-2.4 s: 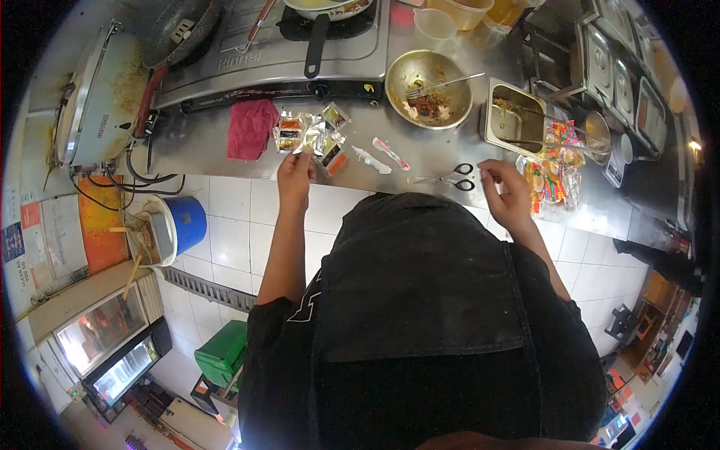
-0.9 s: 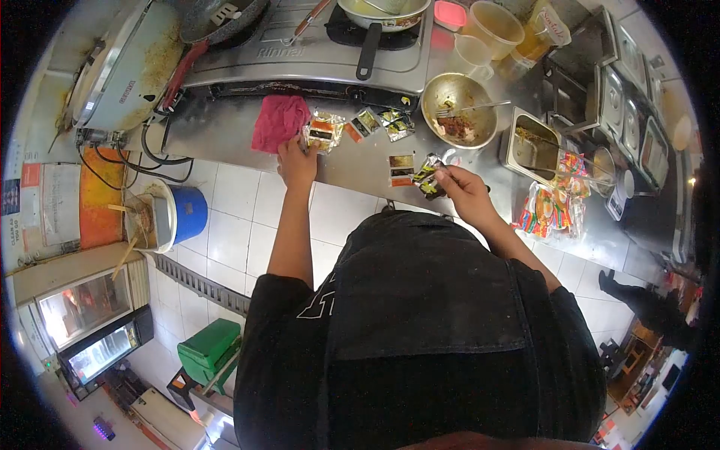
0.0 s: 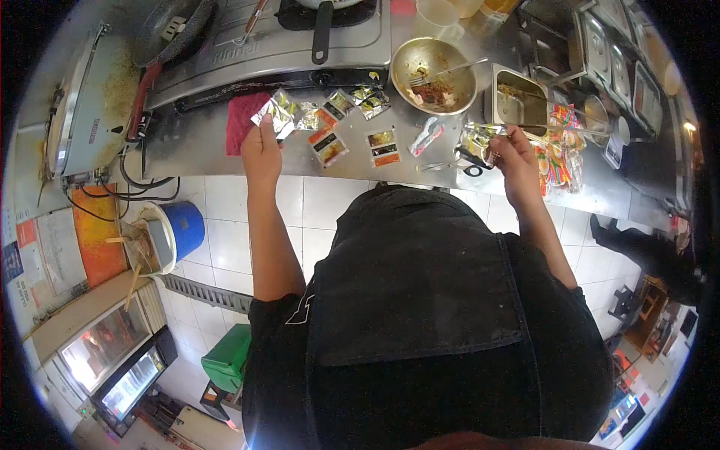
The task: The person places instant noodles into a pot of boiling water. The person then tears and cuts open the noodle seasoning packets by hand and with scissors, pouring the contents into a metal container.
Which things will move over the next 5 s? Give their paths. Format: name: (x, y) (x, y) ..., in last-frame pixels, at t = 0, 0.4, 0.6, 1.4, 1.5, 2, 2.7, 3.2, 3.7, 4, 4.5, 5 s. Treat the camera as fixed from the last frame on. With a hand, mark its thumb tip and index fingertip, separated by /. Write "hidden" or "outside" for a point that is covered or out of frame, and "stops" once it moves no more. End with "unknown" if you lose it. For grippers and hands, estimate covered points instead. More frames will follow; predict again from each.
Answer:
silver foil seasoning packets: (478, 144) (445, 148) (434, 163) (445, 163) (482, 171) (461, 166) (479, 165) (467, 161) (461, 145) (486, 146) (537, 149) (466, 144)
silver foil seasoning packets: (305, 116) (305, 116) (305, 116) (305, 116) (305, 116) (301, 113) (303, 104) (376, 112) stops
left hand: (271, 115)/(281, 124) (364, 147)/(367, 142) (380, 143)/(385, 136) (407, 152)/(410, 148) (378, 137)/(388, 139) (323, 130)/(311, 120) (307, 109)/(303, 109) (393, 135)/(384, 122) (462, 149)/(462, 146) (480, 125)/(476, 128) (450, 94)/(469, 99) (465, 143)/(460, 143)
right hand: (495, 141)/(493, 129) (463, 153)/(456, 145) (451, 155)/(442, 156) (466, 156)/(461, 162) (479, 155)/(472, 158) (468, 158)/(468, 166) (494, 151)/(489, 164) (478, 151)/(471, 160) (476, 145)/(478, 144) (498, 136)/(493, 149) (548, 140)/(542, 143) (478, 127)/(477, 133)

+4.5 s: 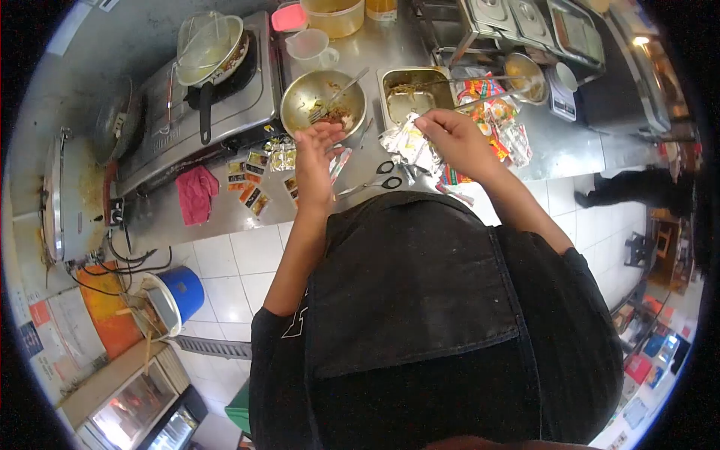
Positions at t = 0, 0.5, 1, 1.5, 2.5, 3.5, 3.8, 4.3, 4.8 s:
silver foil seasoning packets: (409, 144) (343, 167) (324, 172) (315, 172) (347, 116) (414, 85) (415, 92) (409, 91) (394, 81)
black-handled scissors: (376, 180) (376, 180) (382, 176) (389, 172) (398, 181) (432, 148) (431, 145) stops
left hand: (297, 132)/(331, 124) (340, 168)/(342, 167) (313, 164)/(329, 163) (293, 160)/(311, 158) (346, 110)/(352, 108) (411, 77)/(411, 87) (413, 84)/(414, 94) (407, 86)/(410, 97) (387, 74)/(391, 84)
right hand: (419, 129)/(415, 135) (346, 147)/(352, 152) (330, 167)/(340, 168) (392, 183)/(389, 171) (383, 207)/(398, 207) (433, 155)/(451, 167) (431, 152)/(449, 169) (423, 145)/(440, 164) (425, 156)/(444, 169)

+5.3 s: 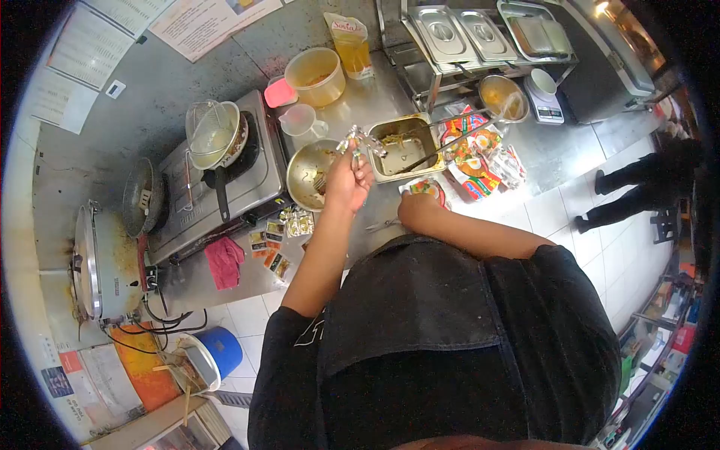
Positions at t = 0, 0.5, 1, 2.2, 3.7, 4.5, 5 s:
silver foil seasoning packets: (360, 143) (386, 153) (416, 164) (398, 142) (395, 133) (397, 139) (392, 134)
left hand: (349, 141)/(358, 145) (379, 152)/(383, 163) (410, 157)/(409, 166) (394, 145)/(395, 137) (396, 137)/(390, 132) (394, 141)/(393, 135) (392, 143)/(389, 140)
right hand: (411, 219)/(412, 215) (400, 154)/(408, 153) (437, 162)/(438, 163) (416, 149)/(414, 142) (415, 132)/(409, 123) (415, 143)/(412, 136) (410, 137)/(410, 134)

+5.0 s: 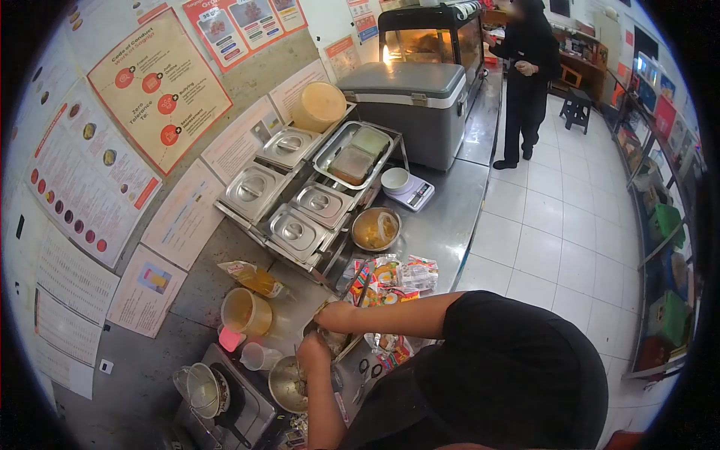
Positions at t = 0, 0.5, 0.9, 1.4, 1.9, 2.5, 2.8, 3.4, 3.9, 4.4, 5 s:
silver foil seasoning packets: (315, 331) (313, 330) (319, 326) (319, 342) (386, 324) hidden hidden hidden hidden hidden hidden
silver foil seasoning packets: (303, 422) (303, 422) (303, 422) (303, 422) (303, 422) (303, 422) (302, 423) (302, 432) (311, 414) (326, 394) (337, 391)
left hand: (320, 336)/(318, 335) (319, 335)/(317, 337) (318, 334)/(315, 330) (311, 348)/(323, 352) (340, 367)/(346, 369) (328, 432)/(315, 433) (311, 423)/(293, 424) (314, 431)/(299, 427) (310, 411)/(303, 401) (327, 397)/(333, 392) (300, 408)/(304, 397)
right hand: (327, 325)/(327, 322) (329, 327)/(327, 324) (329, 325)/(329, 323) (324, 344)/(331, 339) (394, 311)/(395, 302) (357, 366)/(349, 361) (340, 403)/(330, 400) (323, 425)/(312, 415) (315, 408)/(319, 404) (325, 393)/(323, 384) (328, 384)/(341, 378)

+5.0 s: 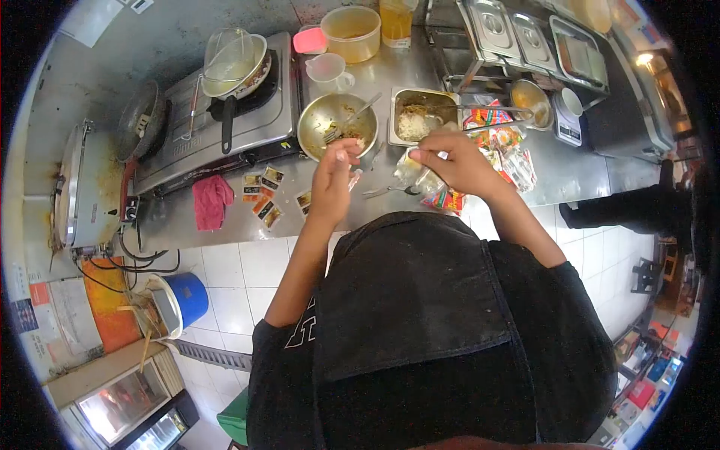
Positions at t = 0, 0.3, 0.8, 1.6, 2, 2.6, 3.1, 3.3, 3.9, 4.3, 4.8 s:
silver foil seasoning packets: (417, 173) (419, 183) (374, 174) (346, 176) (338, 183) (377, 124) (394, 118) (403, 117) (419, 108) (368, 90) (413, 121)
black-handled scissors: (394, 188) (394, 188) (396, 186) (400, 184) (394, 184) (420, 184) (433, 172) (433, 166) (436, 138) (415, 184) (412, 191)
left hand: (348, 152)/(358, 145) (341, 155)/(359, 155) (367, 169)/(372, 176) (335, 163)/(344, 156) (325, 149)/(344, 151) (355, 102)/(362, 106) (378, 102)/(384, 108) (386, 99)/(389, 105) (405, 85)/(404, 89) (357, 78)/(364, 85) (395, 101)/(401, 109)
right hand: (416, 157)/(428, 165) (416, 171)/(421, 174) (380, 157)/(385, 167) (418, 187)/(413, 176) (413, 189)/(409, 175) (415, 205)/(430, 201) (432, 192)/(451, 193) (431, 183)/(455, 189) (432, 149)/(454, 166) (424, 198)/(437, 194) (431, 125)/(427, 137)

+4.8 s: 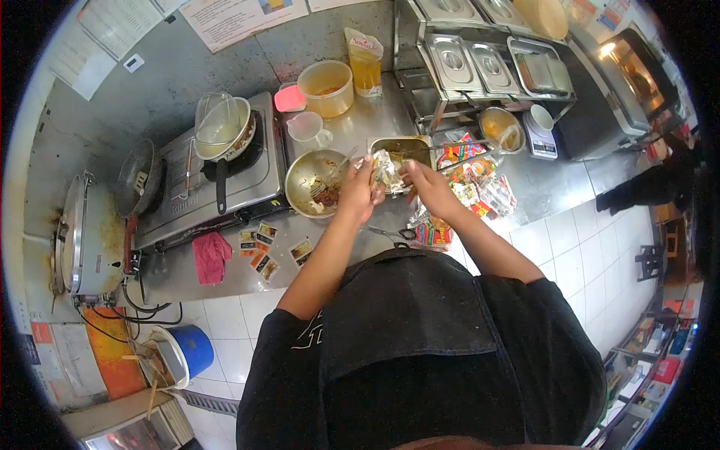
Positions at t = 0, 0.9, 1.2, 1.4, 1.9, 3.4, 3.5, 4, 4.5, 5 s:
silver foil seasoning packets: (386, 171) (393, 142) (404, 147) (407, 150) (408, 154) (400, 150) (402, 150) (400, 159) stops
metal tongs: (459, 155) (461, 163) (479, 149) stops
left hand: (368, 155)/(374, 161) (404, 137)/(400, 142) (408, 159)/(402, 144) (409, 156)/(407, 144) (405, 160)/(408, 148) (389, 160)/(391, 139) (392, 164)/(396, 141) (397, 164)/(391, 160) (398, 165)/(394, 158) (395, 159)/(394, 158)
right hand: (402, 173)/(401, 183) (468, 173)/(463, 167) (476, 200)/(478, 190) (473, 202)/(478, 191) (421, 159)/(418, 154) (418, 155)/(413, 154) stops

